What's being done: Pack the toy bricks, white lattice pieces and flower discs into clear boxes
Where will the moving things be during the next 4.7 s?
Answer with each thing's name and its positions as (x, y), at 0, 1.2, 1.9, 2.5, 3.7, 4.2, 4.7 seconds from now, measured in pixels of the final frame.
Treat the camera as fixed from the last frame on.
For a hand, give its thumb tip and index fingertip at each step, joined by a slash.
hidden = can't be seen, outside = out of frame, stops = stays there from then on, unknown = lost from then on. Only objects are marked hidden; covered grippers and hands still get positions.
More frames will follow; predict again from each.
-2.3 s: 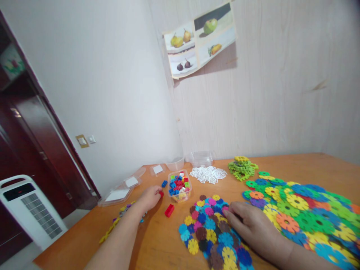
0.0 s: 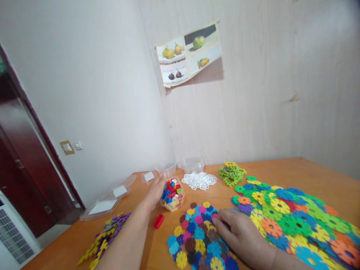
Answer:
clear box of toy bricks: (172, 194) (172, 194) (172, 194) (172, 194) (153, 204) (135, 212) (135, 212)
long red toy brick: (159, 221) (160, 220) (161, 244) stops
long blue toy brick: hidden (154, 219) (154, 246) stops
right hand: (214, 218)/(225, 233) (215, 220)/(225, 233) (214, 221)/(224, 233) (204, 213)/(201, 206) (188, 187)/(189, 192) (187, 185)/(186, 187) (188, 181)/(188, 182)

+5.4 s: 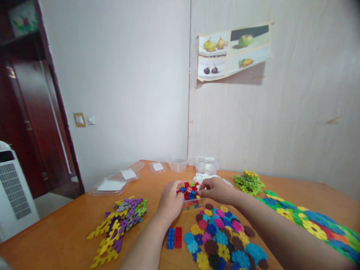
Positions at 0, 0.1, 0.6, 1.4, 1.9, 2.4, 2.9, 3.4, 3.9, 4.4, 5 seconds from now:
left hand: (179, 194)/(184, 184) (179, 194)/(183, 184) (184, 194)/(191, 188) (168, 183)/(172, 181) (170, 183)/(173, 180) (168, 185)/(171, 179) (167, 183)/(171, 178) (167, 184)/(170, 177) (168, 184)/(171, 177) (178, 186)/(180, 180) (181, 191)/(183, 184)
right hand: (202, 193)/(203, 194) (204, 191)/(204, 194) (201, 180)/(199, 181) (202, 187)/(203, 190) (188, 182)/(184, 182) (183, 184)/(180, 181) (183, 189)/(177, 184) (172, 201)/(171, 185) (181, 187)/(179, 177) (193, 189)/(190, 182) (193, 188)/(192, 192)

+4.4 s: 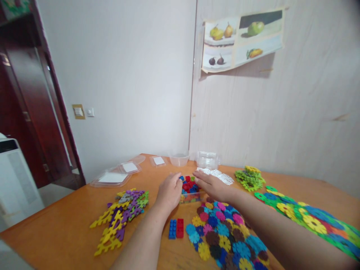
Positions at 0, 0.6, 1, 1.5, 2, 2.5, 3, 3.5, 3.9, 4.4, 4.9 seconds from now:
left hand: (180, 179)/(182, 174) (183, 184)/(185, 178) (184, 184)/(185, 177) (180, 181)/(183, 173) (180, 181)/(182, 173) (179, 184)/(185, 183) (179, 181)/(183, 181) (178, 183)/(180, 187) (183, 179)/(183, 181) (175, 179)/(179, 177) (175, 179)/(178, 175)
right hand: (195, 182)/(191, 176) (194, 182)/(193, 186) (196, 182)/(188, 180) (194, 184)/(190, 176) (204, 173)/(200, 169) (205, 182)/(199, 181) (203, 183)/(198, 182) (199, 184)/(195, 185) (186, 183)/(182, 179) (192, 179)/(190, 177) (194, 175)/(189, 172)

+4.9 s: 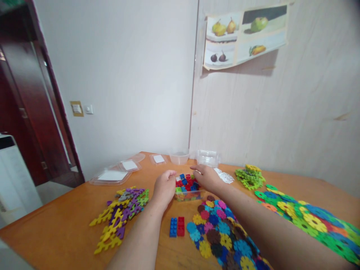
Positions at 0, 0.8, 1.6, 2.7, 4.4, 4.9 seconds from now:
left hand: (176, 177)/(178, 174) (174, 175)/(175, 171) (171, 175)/(175, 170) (185, 184)/(190, 177) (184, 184)/(190, 176) (182, 180)/(186, 172)
right hand: (194, 173)/(189, 170) (190, 184)/(182, 180) (189, 174)/(184, 170) (199, 185)/(195, 185) (199, 194)/(190, 185) (202, 185)/(196, 177)

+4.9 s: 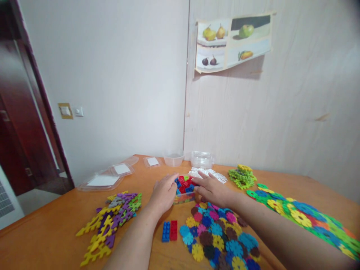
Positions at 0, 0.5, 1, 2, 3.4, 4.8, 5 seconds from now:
long blue toy brick: (166, 232) (166, 232) (166, 232) (166, 232) (166, 232) (160, 242) (159, 245)
left hand: (175, 183)/(180, 174) (175, 184)/(182, 178) (170, 181)/(176, 173) (167, 181)/(172, 177) (163, 178)/(167, 172) (166, 174)/(168, 176) (166, 174)/(168, 178)
right hand: (196, 187)/(189, 179) (189, 187)/(185, 179) (182, 194)/(181, 176) (185, 183)/(179, 182) (171, 200)/(172, 182) (168, 257)/(166, 242) (164, 261)/(164, 244)

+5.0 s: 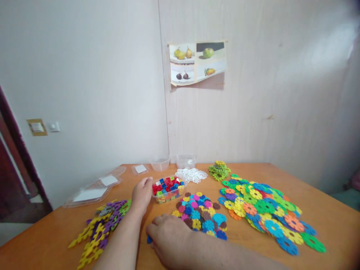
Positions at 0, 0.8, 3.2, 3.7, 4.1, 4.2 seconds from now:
clear rectangular lid with label: (109, 180) (109, 180) (107, 179) (109, 177) (115, 168) (121, 169)
left hand: (152, 178)/(154, 182) (149, 181)/(152, 181) (118, 188)/(118, 185) (109, 178)/(108, 177) (103, 167)/(105, 166) (109, 168)/(110, 165)
right hand: (154, 251)/(153, 238) (208, 166)/(203, 168) unknown

